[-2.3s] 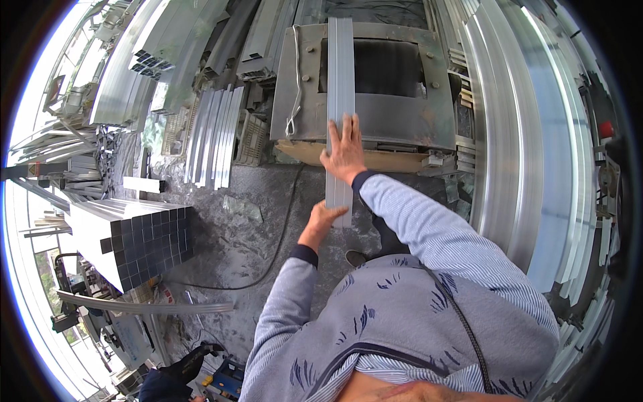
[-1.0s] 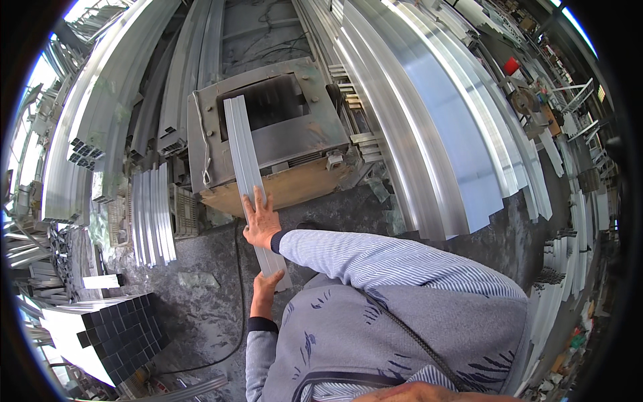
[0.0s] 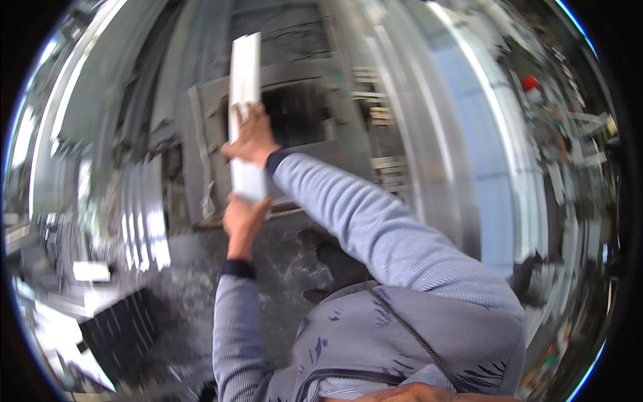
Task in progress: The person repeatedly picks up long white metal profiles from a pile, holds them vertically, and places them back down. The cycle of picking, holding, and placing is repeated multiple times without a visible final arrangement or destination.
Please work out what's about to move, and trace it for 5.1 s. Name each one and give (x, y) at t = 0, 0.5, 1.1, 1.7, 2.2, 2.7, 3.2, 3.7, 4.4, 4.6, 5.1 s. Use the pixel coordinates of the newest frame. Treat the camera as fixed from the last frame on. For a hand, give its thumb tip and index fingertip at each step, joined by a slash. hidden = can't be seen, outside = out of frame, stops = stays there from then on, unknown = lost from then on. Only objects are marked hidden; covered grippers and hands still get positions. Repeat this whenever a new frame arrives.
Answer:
long grooved aluminium profile: (246, 121) (248, 160) (262, 233) (236, 143) (243, 146) (259, 217) (261, 261) (242, 321) (260, 195) (250, 157) (259, 196)
left hand: (268, 201)/(237, 199) (284, 248)/(257, 247) (300, 314)/(276, 315) (269, 236)/(242, 233) (276, 239)/(248, 235) (296, 306)/(270, 305) (289, 339)/(266, 337) (218, 388)/(200, 389) (295, 282)/(287, 276) (278, 233)/(276, 231) (290, 285)/(286, 277)
right hand: (227, 147)/(239, 107) (240, 197)/(237, 161) (260, 279)/(256, 249) (226, 188)/(227, 153) (235, 189)/(234, 155) (257, 271)/(252, 237) (275, 281)/(250, 268) (260, 300)/(239, 298) (244, 198)/(269, 177) (235, 143)/(254, 117) (246, 206)/(250, 180)

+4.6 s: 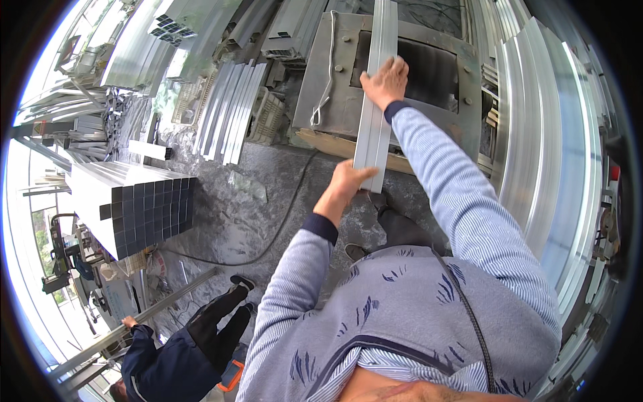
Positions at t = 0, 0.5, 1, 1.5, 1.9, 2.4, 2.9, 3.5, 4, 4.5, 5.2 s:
long grooved aluminium profile: (378, 90) (370, 129) (360, 173) (374, 102) (377, 111) (361, 163) (358, 147) (376, 80) (361, 151) (361, 135) (378, 110)
left hand: (376, 169)/(373, 168) (358, 225)/(356, 216) (349, 264)/(346, 258) (362, 185)/(358, 183) (364, 198)/(361, 192) (344, 260)/(341, 250) (339, 249)/(354, 237) (373, 173)/(347, 159) (353, 249)/(332, 239) (351, 236)/(332, 226) (369, 210)/(348, 197)
right hand: (365, 73)/(392, 59) (354, 133)/(369, 110) (342, 186)/(358, 163) (357, 91)/(376, 72) (362, 106)/(387, 86) (341, 180)/(367, 157) (353, 138)/(374, 116) (357, 90)/(365, 63) (340, 179)/(349, 150) (337, 168)/(348, 139) (358, 133)/(368, 104)

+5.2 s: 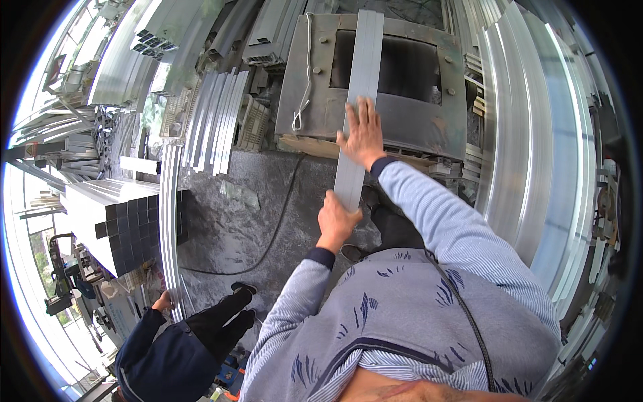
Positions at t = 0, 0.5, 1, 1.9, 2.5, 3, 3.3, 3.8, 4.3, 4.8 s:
long grooved aluminium profile: (360, 109) (346, 182) (341, 204) (337, 205) (344, 178) (365, 85) (358, 105) (356, 161) (356, 154) (368, 85)
left hand: (358, 210)/(336, 199) (340, 273)/(319, 264) (330, 280)/(314, 271) (323, 279)/(327, 270) (344, 270)/(341, 261) (369, 157)/(362, 155) (360, 185)/(354, 177) (352, 249)/(347, 239) (354, 246)/(350, 239) (372, 148)/(362, 146)
right hand: (341, 134)/(348, 104) (323, 210)/(333, 181) (334, 228)/(331, 222) (334, 231)/(344, 213) (327, 209)/(345, 176) (352, 82)/(365, 56) (342, 110)/(355, 81) (338, 181)/(351, 152) (339, 177)/(352, 147) (352, 70)/(365, 46)

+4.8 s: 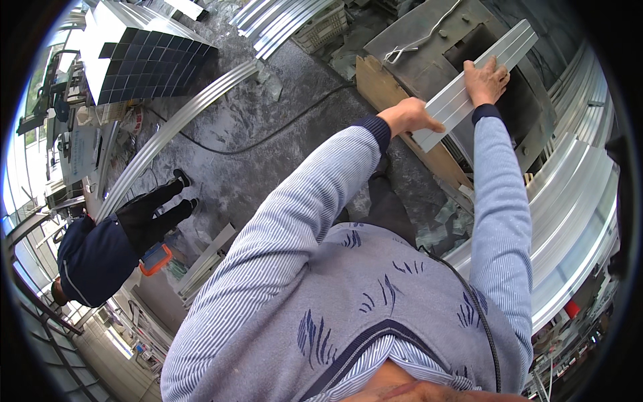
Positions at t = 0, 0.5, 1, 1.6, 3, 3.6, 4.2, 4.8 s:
long grooved aluminium profile: (476, 84) (423, 121) (401, 137) (471, 75) (452, 83) (468, 84) (414, 125) (363, 159)
left hand: (440, 133)/(429, 123) (361, 189)/(360, 177) (336, 214)/(336, 204) (417, 136)/(398, 107) (382, 157)/(371, 129) (404, 153)/(393, 125) (343, 203)/(331, 175) (298, 225)/(286, 199)
right hand: (471, 61)/(496, 56) (400, 118)/(434, 104) (367, 146)/(404, 128) (474, 63)/(511, 69) (417, 84)/(448, 70) (439, 81)/(468, 69) (377, 131)/(410, 113) (373, 154)/(394, 148)

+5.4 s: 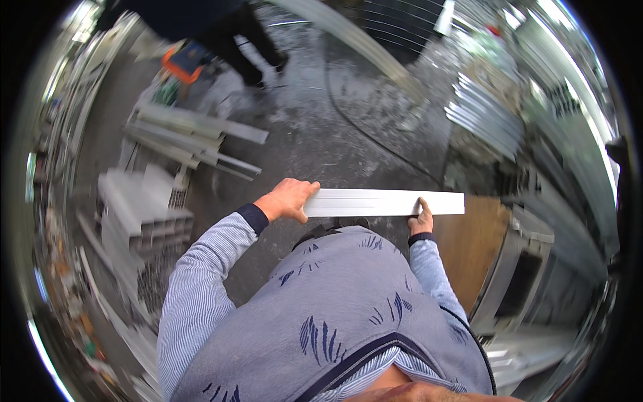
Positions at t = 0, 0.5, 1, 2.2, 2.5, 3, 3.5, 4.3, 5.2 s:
long grooved aluminium profile: (382, 203) (309, 213) (200, 217) (134, 186) (135, 181) (145, 186) (149, 187) (152, 180) hidden
left hand: (302, 218)/(311, 195) (276, 280)/(262, 264) (233, 252)/(226, 256) (158, 190)/(159, 205) (155, 186)/(154, 199) (170, 195)/(170, 206) (175, 197)/(173, 206) (188, 198)/(186, 204) (246, 180)/(242, 184)
right hand: (418, 201)/(417, 198) (351, 183)/(347, 184) (379, 225)/(382, 223) (313, 177)/(316, 170) (306, 199)/(313, 196) (287, 210)/(295, 211) (265, 218)/(276, 218) (271, 261)/(274, 260) (322, 276)/(328, 275)

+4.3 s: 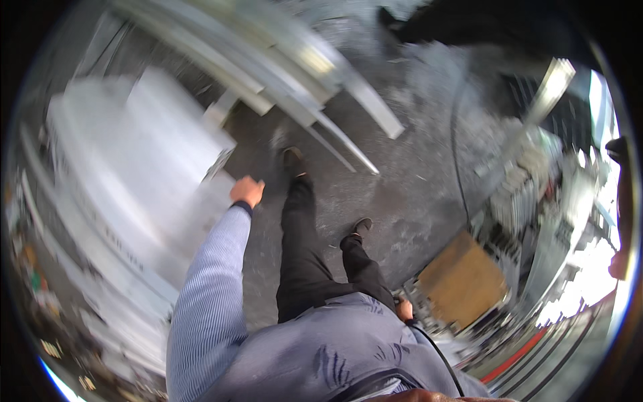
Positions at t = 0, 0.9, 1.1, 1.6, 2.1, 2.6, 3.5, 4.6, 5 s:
long grooved aluminium profile: hidden hidden hidden hidden hidden (524, 216) (529, 211) (507, 305) (492, 313)
left hand: (262, 181)/(249, 184) (416, 235)/(405, 233) (434, 217)/(424, 215) (480, 218)/(474, 212) (506, 233)/(508, 223) (520, 200)/(525, 192) (519, 198)/(521, 188) (505, 297)/(512, 290) (490, 307)/(497, 300)
right hand: (394, 302)/(392, 298) (396, 293)/(396, 288) (403, 294)/(403, 288) (461, 303)/(459, 300) (504, 290)/(509, 292) (500, 289)/(506, 289) (499, 291)/(502, 292) (508, 297)/(506, 294) (493, 305)/(491, 302)

